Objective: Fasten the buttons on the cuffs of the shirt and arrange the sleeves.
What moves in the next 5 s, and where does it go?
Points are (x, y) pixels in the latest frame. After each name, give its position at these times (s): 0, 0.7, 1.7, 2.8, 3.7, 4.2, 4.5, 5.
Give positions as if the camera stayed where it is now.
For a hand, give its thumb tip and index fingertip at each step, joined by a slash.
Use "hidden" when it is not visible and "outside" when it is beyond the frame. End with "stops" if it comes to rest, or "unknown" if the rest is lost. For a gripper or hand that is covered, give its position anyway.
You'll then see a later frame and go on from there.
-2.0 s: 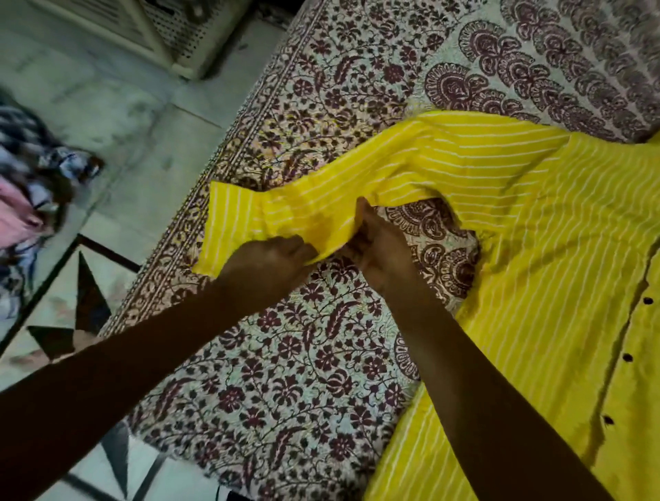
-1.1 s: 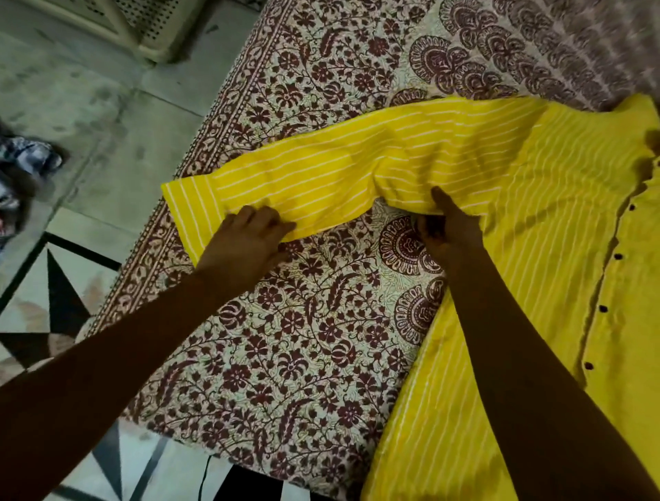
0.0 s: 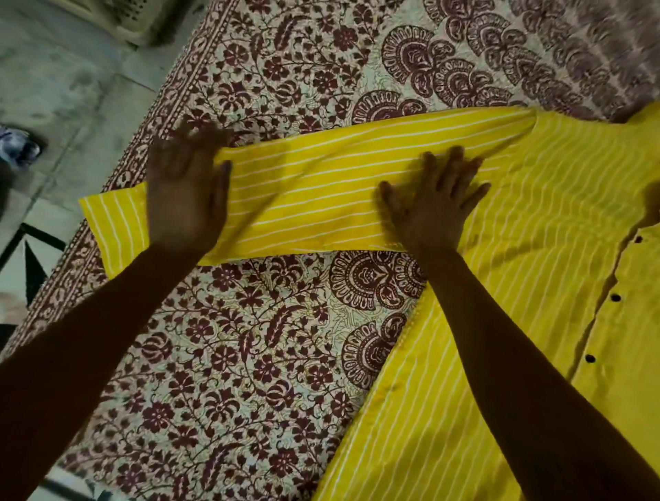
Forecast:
yellow striped shirt: (562, 279) (479, 304) (388, 303) (374, 238) (354, 222) (382, 228) (412, 241) (443, 258)
left hand: (226, 161)/(225, 127) (88, 209)/(83, 193) (106, 192)/(110, 175) (131, 168)/(137, 178) (113, 130)/(75, 118) (113, 108)/(146, 148) (149, 137)/(142, 121) (147, 128)/(99, 114)
right hand: (383, 182)/(433, 151) (287, 201)/(309, 153) (199, 188)/(217, 198) (174, 122)/(173, 122) (128, 117)/(137, 102) (147, 122)/(135, 107) (155, 129)/(151, 120) (167, 129)/(169, 127)

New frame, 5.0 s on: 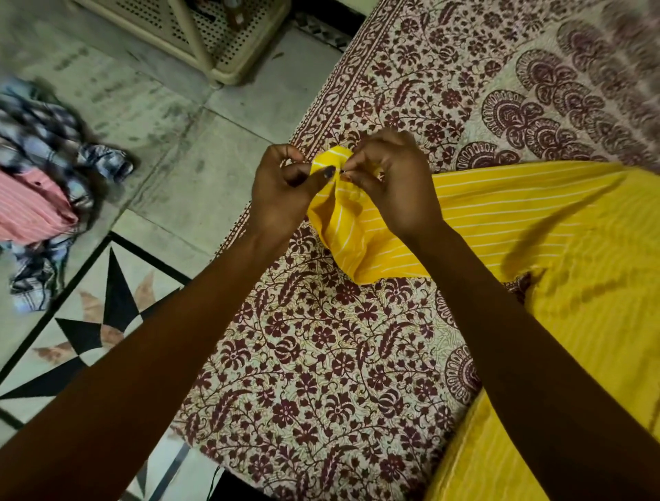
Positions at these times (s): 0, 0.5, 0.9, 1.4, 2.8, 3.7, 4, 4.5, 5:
yellow striped shirt: (603, 289) (596, 292) (586, 293) (591, 292) (584, 287) (585, 288) (585, 291) (585, 295) (581, 302)
left hand: (330, 170)/(303, 160) (342, 169)/(318, 154) (335, 183)/(343, 179) (338, 176)/(344, 178) (357, 161)/(360, 167) (360, 156)/(368, 140) (353, 150)/(363, 138) (347, 151)/(359, 139) (335, 162)/(329, 182)
right hand: (347, 172)/(346, 170) (352, 172)/(354, 174) (341, 188)/(343, 185) (346, 178)/(349, 179) (366, 165)/(365, 163) (367, 163)/(374, 150) (366, 161)/(366, 151) (354, 163)/(363, 161) (342, 176)/(346, 174)

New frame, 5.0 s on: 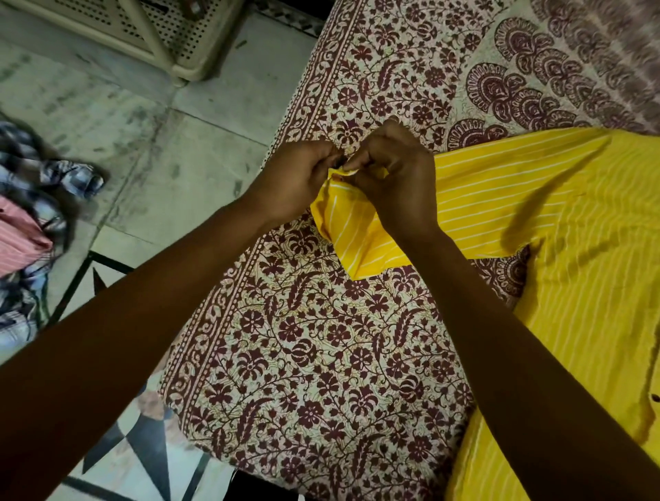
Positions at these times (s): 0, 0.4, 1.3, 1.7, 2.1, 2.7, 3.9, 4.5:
yellow striped shirt: (598, 274) (600, 284) (590, 291) (583, 283) (573, 280) (575, 277) outside (638, 339)
left hand: (334, 158)/(329, 179) (287, 145)/(319, 191) (235, 198)/(231, 182) (220, 171)/(196, 185) (236, 184)/(234, 172) (245, 220)/(219, 182) (438, 185)/(421, 152) (561, 245)/(548, 206)
right hand: (343, 172)/(346, 169) (325, 230)/(352, 214) (354, 250)/(351, 236) (340, 243)/(330, 229) (339, 245)/(329, 231) (315, 232)/(346, 181) (476, 239)/(496, 208) (634, 274)/(657, 246)

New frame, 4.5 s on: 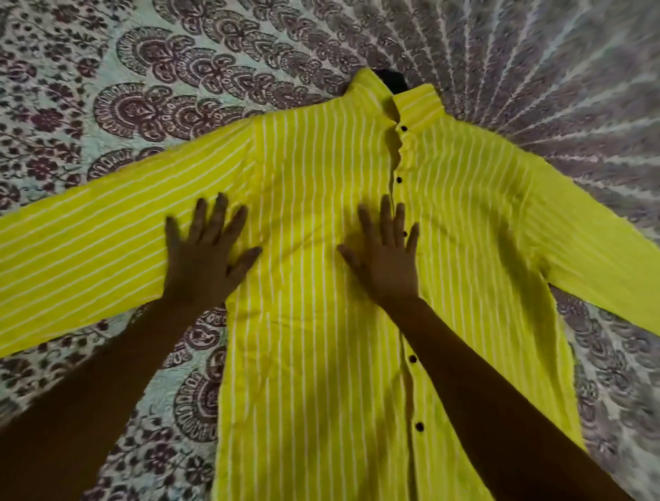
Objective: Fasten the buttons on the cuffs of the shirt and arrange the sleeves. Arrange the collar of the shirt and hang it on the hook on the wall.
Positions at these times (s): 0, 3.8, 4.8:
yellow striped shirt: (371, 310) (393, 243) (395, 246)
left hand: (258, 249)/(242, 210) (360, 96)/(359, 80) (425, 99)/(418, 100)
right hand: (340, 247)/(363, 207) (439, 108)/(441, 102) (457, 86)/(457, 102)

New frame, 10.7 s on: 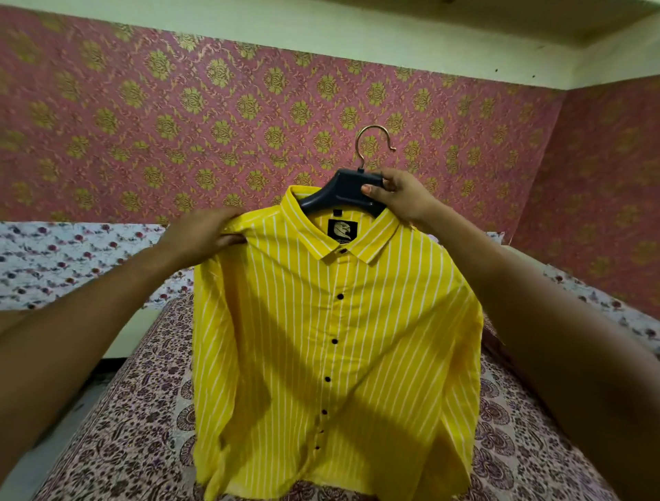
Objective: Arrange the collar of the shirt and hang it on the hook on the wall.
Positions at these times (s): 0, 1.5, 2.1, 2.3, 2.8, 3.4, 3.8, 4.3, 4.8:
yellow striped shirt: (332, 351) (373, 343) (382, 358) (375, 358) (339, 334) (300, 314) (282, 309) (267, 293) (272, 289)
black hanger with metal hook: (353, 188) (381, 178) (387, 188) (379, 189) (358, 180) (311, 176) (300, 167) (276, 144) (276, 150)
left hand: (246, 240)/(244, 212) (230, 241)/(232, 234) (235, 246)/(235, 246) (235, 245)/(233, 241) (221, 215)/(218, 214) (287, 191)/(289, 177) (275, 178)/(273, 168) (254, 156)/(244, 146) (254, 166)/(249, 155)
right hand: (364, 189)/(361, 182) (394, 176)/(389, 173) (403, 186)/(393, 176) (393, 188)/(386, 178) (370, 179)/(365, 170) (361, 190)/(362, 203) (379, 224)/(380, 222) (393, 228)/(390, 221) (396, 226)/(389, 222)

